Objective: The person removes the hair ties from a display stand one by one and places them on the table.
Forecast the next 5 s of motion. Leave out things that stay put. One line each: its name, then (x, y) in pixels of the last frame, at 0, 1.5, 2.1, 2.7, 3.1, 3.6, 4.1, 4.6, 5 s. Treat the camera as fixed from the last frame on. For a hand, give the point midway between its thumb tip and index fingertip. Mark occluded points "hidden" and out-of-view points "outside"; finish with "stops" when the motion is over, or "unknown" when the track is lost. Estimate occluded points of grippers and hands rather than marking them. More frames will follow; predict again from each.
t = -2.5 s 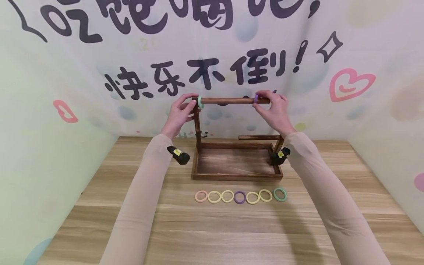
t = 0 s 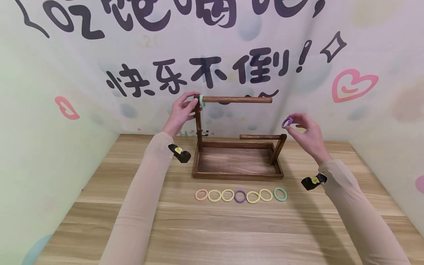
purple hair tie: (287, 123) (300, 152) (296, 167) (295, 182) (293, 189) (294, 193) stops
right hand: (287, 122) (301, 153) (297, 168) (297, 182) (293, 189) (295, 192) (295, 180) (292, 165) (289, 153)

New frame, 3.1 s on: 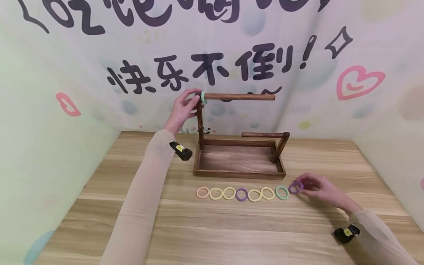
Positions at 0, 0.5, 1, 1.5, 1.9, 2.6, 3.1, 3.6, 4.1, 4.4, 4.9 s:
right hand: (296, 188) (298, 190) (297, 178) (295, 163) (292, 152) (281, 128) (265, 120) (254, 105) (240, 95) (231, 93) (211, 94)

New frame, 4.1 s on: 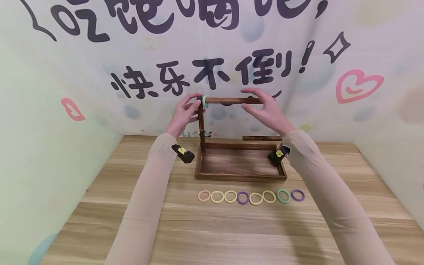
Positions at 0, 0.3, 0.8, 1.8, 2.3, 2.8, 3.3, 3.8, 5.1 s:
mint green hair tie: (205, 102) (205, 102) (205, 102) (204, 101) (204, 101) (210, 97) (217, 97) (226, 98) (253, 98)
right hand: (241, 98) (231, 97) (212, 97) (203, 99) (204, 100) (209, 95) (216, 96) (225, 97) (251, 97)

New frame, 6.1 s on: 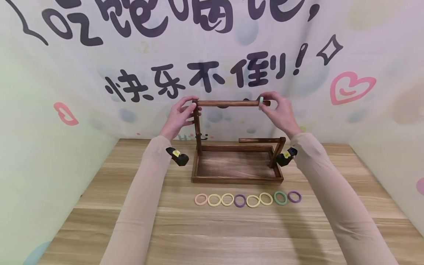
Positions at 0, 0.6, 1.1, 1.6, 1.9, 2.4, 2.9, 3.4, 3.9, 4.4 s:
mint green hair tie: (261, 102) (268, 102) (279, 105) (287, 113) (291, 119) (296, 126) (304, 136) (308, 147) (308, 164) (305, 179)
right hand: (260, 101) (267, 99) (278, 101) (286, 108) (290, 112) (294, 119) (301, 130) (305, 143) (305, 160) (302, 178)

